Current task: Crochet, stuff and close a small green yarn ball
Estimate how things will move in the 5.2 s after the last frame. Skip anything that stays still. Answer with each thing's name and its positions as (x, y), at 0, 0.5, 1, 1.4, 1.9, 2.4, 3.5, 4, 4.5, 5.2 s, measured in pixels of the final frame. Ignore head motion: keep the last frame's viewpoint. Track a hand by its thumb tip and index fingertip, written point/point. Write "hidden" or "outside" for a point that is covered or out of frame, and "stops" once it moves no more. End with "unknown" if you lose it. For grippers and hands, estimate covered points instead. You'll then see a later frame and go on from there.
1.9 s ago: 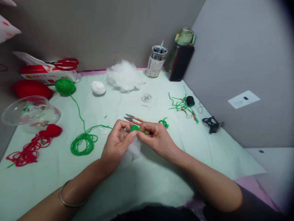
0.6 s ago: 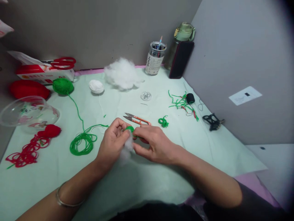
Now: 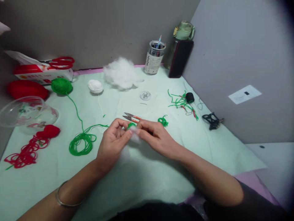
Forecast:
white stuffing tuft: (135, 135) (136, 137) (130, 144) (137, 132) (129, 134) (140, 123) (135, 127) (135, 136) (133, 136) (128, 141)
right hand: (135, 131)/(144, 139) (133, 129)/(144, 136) (136, 142)/(138, 146) (138, 127)/(146, 132) (135, 139)/(137, 142) (135, 127)/(138, 130) (134, 132)/(137, 140) (138, 126)/(145, 132) (135, 131)/(138, 137) (133, 135)/(142, 142)

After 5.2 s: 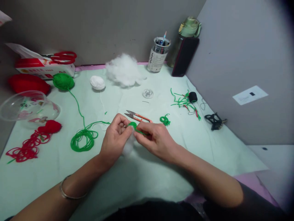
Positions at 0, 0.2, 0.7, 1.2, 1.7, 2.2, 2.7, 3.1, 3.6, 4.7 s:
white stuffing tuft: (131, 138) (136, 130) (129, 139) (136, 133) (137, 132) (130, 138) (134, 135) (135, 131) (131, 140) (136, 127)
left hand: (134, 126)/(127, 128) (135, 125)/(130, 126) (133, 126)/(127, 129) (137, 125)/(130, 126) (137, 124)/(131, 128) (134, 125)/(131, 124) (135, 124)/(133, 123) (135, 122)/(135, 125) (135, 127)/(131, 127) (136, 121)/(136, 128)
right hand: (136, 133)/(145, 140) (138, 127)/(146, 133) (135, 134)/(136, 139) (138, 127)/(143, 134) (138, 126)/(146, 132) (135, 132)/(137, 138) (140, 129)/(140, 121) (138, 128)/(145, 133) (135, 136)/(139, 141) (137, 127)/(146, 132)

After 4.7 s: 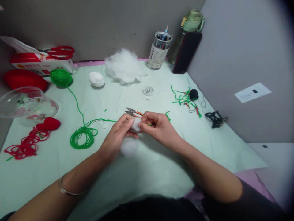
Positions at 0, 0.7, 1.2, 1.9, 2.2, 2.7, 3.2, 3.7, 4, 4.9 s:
left hand: (136, 119)/(136, 126) (135, 121)/(133, 126) (139, 125)/(134, 123) (140, 124)/(136, 121) (140, 125)/(137, 121) (140, 123)/(138, 122) (134, 125)/(131, 122) (140, 125)/(137, 117) (134, 123)/(131, 120) (134, 122)/(129, 117)
right hand: (137, 125)/(146, 129) (137, 128)/(146, 131) (137, 126)/(144, 132) (137, 127)/(149, 132) (138, 127)/(147, 131) (138, 127)/(148, 132) (134, 134)/(139, 138) (136, 120)/(144, 129) (134, 131)/(136, 137) (135, 127)/(141, 134)

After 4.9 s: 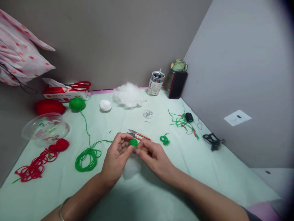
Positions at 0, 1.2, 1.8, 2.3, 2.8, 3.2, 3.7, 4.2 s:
small green crocheted ball: (133, 143) (141, 132) (141, 133) (143, 130) (136, 140) (136, 143) (131, 146) (136, 144)
white stuffing clump: (132, 168) (132, 156) (131, 149) (129, 171) stops
small wisp of white stuffing: hidden hidden hidden (140, 139) (126, 138) (135, 146) (131, 147) (138, 148)
left hand: (136, 145)/(132, 140) (129, 158)/(131, 161) (133, 153)/(130, 154) (137, 149)/(132, 148) (125, 135)/(123, 134) (136, 145)/(136, 141) (135, 147)/(134, 142) (141, 148)/(136, 143)
right hand: (136, 150)/(142, 156) (143, 135)/(147, 141) (142, 138)/(148, 143) (142, 140)/(146, 143) (139, 143)/(143, 153) (138, 147)/(144, 157) (135, 152)/(138, 162) (137, 145)/(145, 154)

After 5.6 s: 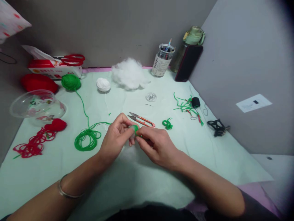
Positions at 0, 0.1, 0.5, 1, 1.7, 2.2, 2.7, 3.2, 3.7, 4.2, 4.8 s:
small wisp of white stuffing: (133, 130) (133, 130) (137, 126) (133, 130) (135, 129) (137, 129) (137, 130) (136, 131) (139, 129) hidden hidden
left hand: (139, 128)/(131, 127) (138, 128)/(131, 128) (144, 128)/(135, 128) (138, 131)/(131, 127) (140, 127)/(133, 126) (143, 128)/(137, 128) (137, 126)/(131, 125) (139, 128)/(133, 125) (144, 130)/(138, 126) (140, 131)/(134, 129) (142, 128)/(137, 126)
right hand: (137, 138)/(136, 145) (137, 137)/(137, 144) (140, 128)/(145, 138) (135, 129)/(142, 141) (139, 134)/(137, 143) (140, 129)/(146, 138) (136, 136)/(136, 142) (142, 123)/(144, 125) (140, 128)/(146, 136) (139, 138)/(139, 143) (141, 130)/(142, 137)

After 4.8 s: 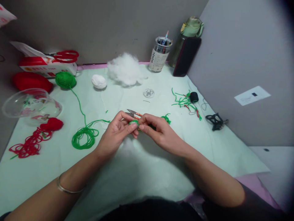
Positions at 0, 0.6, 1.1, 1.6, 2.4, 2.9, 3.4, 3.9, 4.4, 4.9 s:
small green crocheted ball: (134, 123) (134, 120) (134, 120) (132, 122) (122, 119) (128, 124) (127, 118) (125, 117) (125, 117) (127, 121)
yellow-handled crochet hook: hidden hidden hidden hidden (153, 121) (158, 133) (150, 117) (147, 131) (147, 127) (134, 136)
left hand: (139, 124)/(134, 123) (138, 124)/(137, 117) (137, 122)/(138, 115) (136, 121)/(136, 117) (128, 119)/(129, 115) (134, 124)/(135, 118) (131, 118)/(132, 113) (130, 117)/(132, 112) (128, 117)/(132, 114) (129, 122)/(133, 120)
right hand: (138, 126)/(140, 133) (133, 122)/(143, 133) (136, 122)/(138, 132) (136, 130)/(138, 136) (155, 125)/(153, 127) (155, 129)/(143, 130) (147, 118)/(145, 127) (136, 125)/(131, 128) (136, 120)/(133, 126) (131, 139)/(124, 136)

